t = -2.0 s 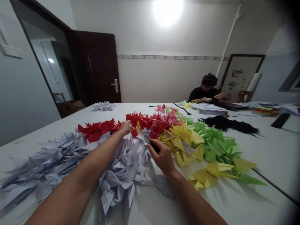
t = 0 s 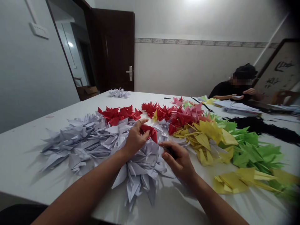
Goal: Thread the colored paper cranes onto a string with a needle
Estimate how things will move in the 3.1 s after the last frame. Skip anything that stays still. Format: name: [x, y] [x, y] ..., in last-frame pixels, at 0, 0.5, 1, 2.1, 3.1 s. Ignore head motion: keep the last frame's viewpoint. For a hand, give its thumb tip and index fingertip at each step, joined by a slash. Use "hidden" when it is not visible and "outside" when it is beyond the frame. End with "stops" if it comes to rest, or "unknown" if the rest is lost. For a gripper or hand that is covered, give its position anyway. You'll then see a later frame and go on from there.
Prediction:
red paper crane: [150, 133] [153, 135] [152, 135] [159, 138] [156, 134]
left hand: [149, 131]/[149, 121] [151, 133]/[152, 122] [147, 131]/[149, 121] [154, 136]/[157, 126] [152, 132]/[151, 122]
right hand: [161, 153]/[158, 147] [160, 145]/[157, 147] [159, 146]/[156, 150] [161, 142]/[164, 152] [162, 143]/[160, 146]

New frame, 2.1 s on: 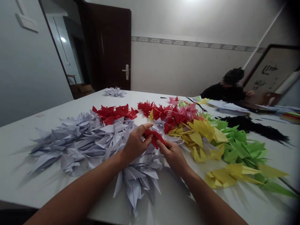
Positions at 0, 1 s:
left hand: [150, 135]/[153, 125] [147, 131]/[147, 121]
right hand: [157, 140]/[159, 150] [158, 142]/[155, 144]

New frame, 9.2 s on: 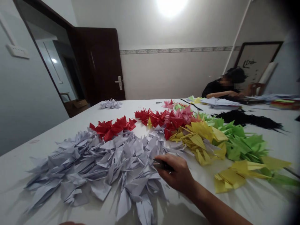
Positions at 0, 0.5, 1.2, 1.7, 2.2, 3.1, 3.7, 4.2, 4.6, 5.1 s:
black-handled needle tool: [164, 165] [169, 134] [164, 149] [172, 156] [166, 161] [164, 158] [165, 157] [163, 154] [174, 143] [179, 144]
red paper crane: [168, 134] [167, 134] [149, 143] [163, 161] [148, 147] [151, 155] [150, 152] [146, 145] [135, 146] [139, 153]
right hand: [158, 166]/[155, 161] [173, 136]/[172, 136] [166, 148]/[162, 143] [169, 155]/[165, 150] [157, 163]/[156, 153] [158, 158]/[158, 160] [159, 156]/[158, 159] [162, 154]/[160, 159] [172, 143]/[169, 143] [173, 141]/[170, 142]

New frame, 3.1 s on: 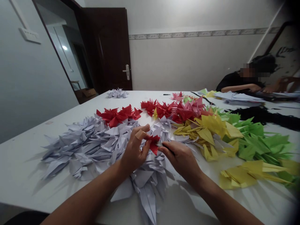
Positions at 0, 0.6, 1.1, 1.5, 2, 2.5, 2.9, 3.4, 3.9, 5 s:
black-handled needle tool: [166, 148] [168, 147] [166, 144] [179, 134] [184, 136] [190, 133] [188, 132] [196, 128] [216, 127] [182, 137]
red paper crane: [153, 143] [152, 140] [148, 133] [137, 134] [141, 141] hidden hidden hidden hidden hidden
red paper crane: hidden hidden hidden hidden hidden hidden hidden hidden [185, 114] [168, 138]
bunch of white paper cranes: [146, 182] [146, 182] [146, 182] [146, 182] [146, 182] [146, 182] [153, 166] stops
left hand: [148, 142]/[149, 127] [149, 138]/[149, 127] [146, 132]/[140, 124] [133, 126]/[131, 117] [138, 134]/[144, 132] [149, 130]/[153, 121] [167, 201]/[171, 192] [207, 210]/[212, 195] [184, 117]/[184, 108] [170, 141]/[165, 124]
right hand: [160, 147]/[160, 149] [162, 145]/[160, 148] [165, 143]/[162, 149] [177, 133]/[173, 134] [178, 132]/[175, 133] [185, 129]/[179, 130] [184, 130]/[179, 132] [195, 125]/[187, 129] [215, 120]/[204, 121] [174, 136]/[172, 138]

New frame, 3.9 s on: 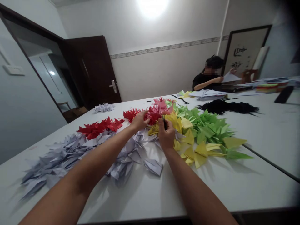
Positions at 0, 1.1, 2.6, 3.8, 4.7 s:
black-handled needle tool: [165, 124] [141, 137] [137, 143] [138, 142] [142, 137]
red paper crane: [150, 117] [130, 140] [126, 137] [121, 134] hidden
left hand: [150, 120]/[150, 113] [129, 142]/[127, 129] [123, 138]/[123, 133] [122, 135]/[123, 134] [118, 119]/[114, 112]
right hand: [160, 119]/[159, 121] [135, 137]/[136, 139] [130, 144]/[130, 142] [131, 143]/[132, 141] [136, 136]/[136, 134]

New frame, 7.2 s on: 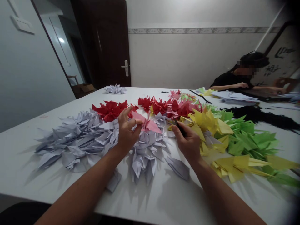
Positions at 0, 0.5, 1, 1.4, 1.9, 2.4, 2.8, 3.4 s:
black-handled needle tool: [181, 130] [166, 140] [170, 135] [170, 135] [172, 134] [174, 131] [180, 129] [176, 132]
pink paper crane: [139, 118] [148, 124] [127, 110] [126, 110] [142, 101] [178, 89] hidden hidden
pink paper crane: [152, 126] [157, 132] [144, 126] stops
left hand: [139, 123]/[142, 124] [147, 129]/[150, 132] [125, 116]/[128, 112] [125, 118]/[125, 108] [142, 107]/[143, 99] [179, 94]/[179, 85] [160, 113]/[164, 111] [144, 128]/[146, 127]
right hand: [172, 128]/[172, 124] [158, 139]/[155, 136] [163, 134]/[162, 131] [163, 134]/[162, 132] [165, 132]/[164, 130] [168, 130]/[166, 128] [176, 127]/[172, 126] [169, 130]/[168, 133]

